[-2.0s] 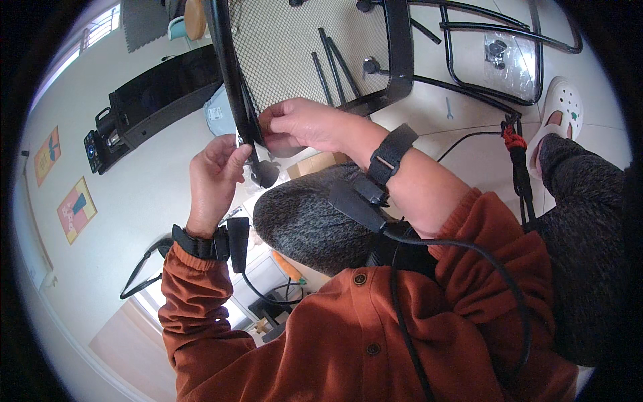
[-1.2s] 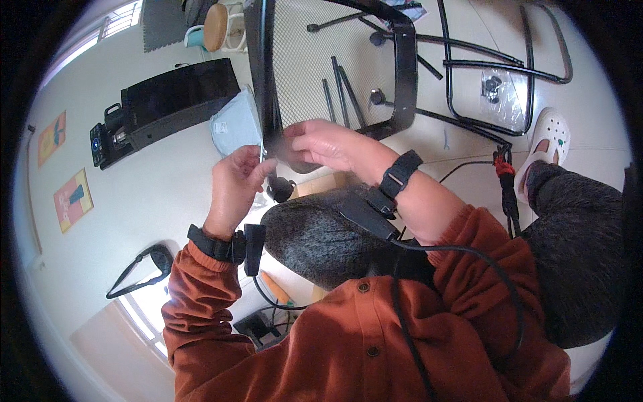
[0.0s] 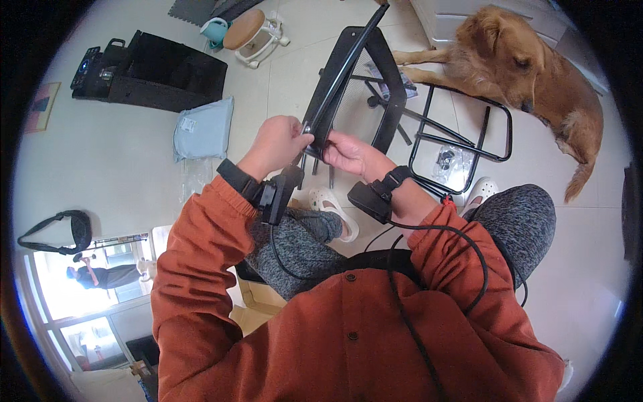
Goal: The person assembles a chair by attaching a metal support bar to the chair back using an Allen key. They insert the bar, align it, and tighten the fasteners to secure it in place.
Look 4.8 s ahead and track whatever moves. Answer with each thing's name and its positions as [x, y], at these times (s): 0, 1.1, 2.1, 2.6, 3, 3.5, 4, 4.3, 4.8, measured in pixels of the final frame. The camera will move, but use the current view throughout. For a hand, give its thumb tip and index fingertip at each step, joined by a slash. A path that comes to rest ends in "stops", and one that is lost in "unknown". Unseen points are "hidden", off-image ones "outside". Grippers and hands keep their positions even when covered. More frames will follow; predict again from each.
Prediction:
black metal support bar with caster: [334, 85] [331, 87] [332, 90] [324, 91] [324, 91] [324, 89] [316, 86] stops
silver Allen key: [304, 129] [302, 129] [302, 130] [287, 122] [289, 119] [310, 118] [305, 116] [306, 116] [302, 119]
left hand: [307, 138]/[295, 137] [308, 140]/[294, 139] [308, 141]/[294, 140] [292, 126]/[295, 129] [294, 123]/[294, 127] [303, 126]/[301, 122] [303, 121]/[298, 125] stops

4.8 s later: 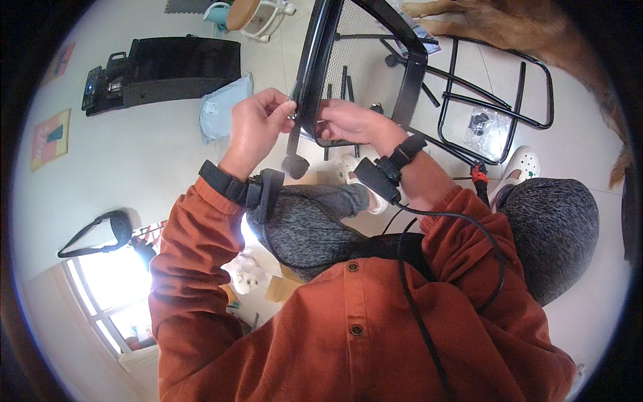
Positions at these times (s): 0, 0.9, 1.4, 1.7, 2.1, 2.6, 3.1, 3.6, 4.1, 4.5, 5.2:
black mesh panel with metal frame: [368, 66] [366, 68] [367, 68] [367, 68] [367, 67] [361, 60] [366, 53] [361, 55] [351, 65] [356, 65] [359, 63]
black metal support bar with caster: [308, 60] [307, 61] [306, 60] [307, 61] [307, 61] [319, 56] [329, 55] [302, 65] [290, 75] [308, 58] [310, 51]
silver Allen key: [292, 99] [291, 99] [291, 98] [294, 98] [306, 110] [313, 103] [322, 94] [308, 75] [313, 82] [306, 88] [286, 96]
left hand: [291, 104]/[289, 109] [288, 107]/[287, 110] [290, 103]/[288, 110] [292, 106]/[290, 109] [295, 117]/[296, 111] [304, 114]/[299, 111] [314, 107]/[309, 106] [313, 86]/[305, 97] [314, 97]/[305, 98] [307, 99]/[300, 109] [287, 108]/[291, 96]
right hand: [307, 115]/[303, 120] [305, 119]/[305, 114] [307, 118]/[306, 113] [307, 120]/[302, 120] [309, 112]/[304, 118] [315, 111]/[318, 116] [333, 98]/[339, 100] [328, 96]/[333, 101] [325, 109]/[320, 106] [299, 137]/[308, 124] [292, 124]/[300, 117]

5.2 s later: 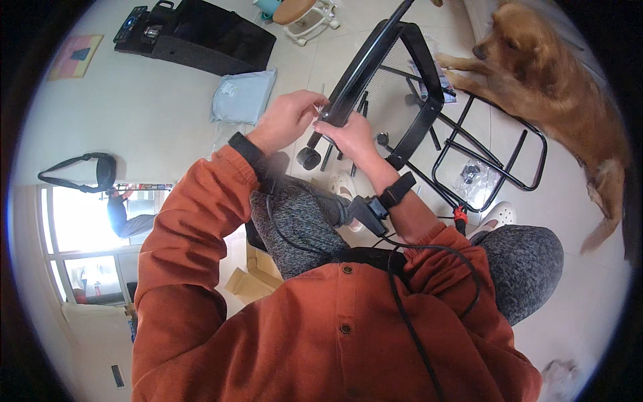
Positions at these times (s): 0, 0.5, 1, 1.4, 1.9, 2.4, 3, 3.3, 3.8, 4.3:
silver Allen key: [320, 98] [320, 112] [315, 111] [311, 106] [311, 106] [309, 107] [309, 107] [313, 108] [316, 110] [320, 112]
left hand: [318, 109]/[325, 100] [317, 115]/[314, 111] [315, 117]/[311, 114] [307, 98]/[302, 98] [306, 101]/[300, 102] [304, 105]/[298, 106] [301, 101]/[296, 102] [305, 105]/[299, 105] [306, 111]/[306, 107] [306, 113]/[308, 110]
right hand: [316, 125]/[323, 121] [314, 127]/[325, 125] [312, 128]/[325, 124] [313, 126]/[325, 124] [312, 126]/[325, 124] [313, 126]/[325, 123] [312, 125]/[325, 123] [312, 126]/[325, 124] [311, 126]/[324, 126] [329, 123]/[321, 123]

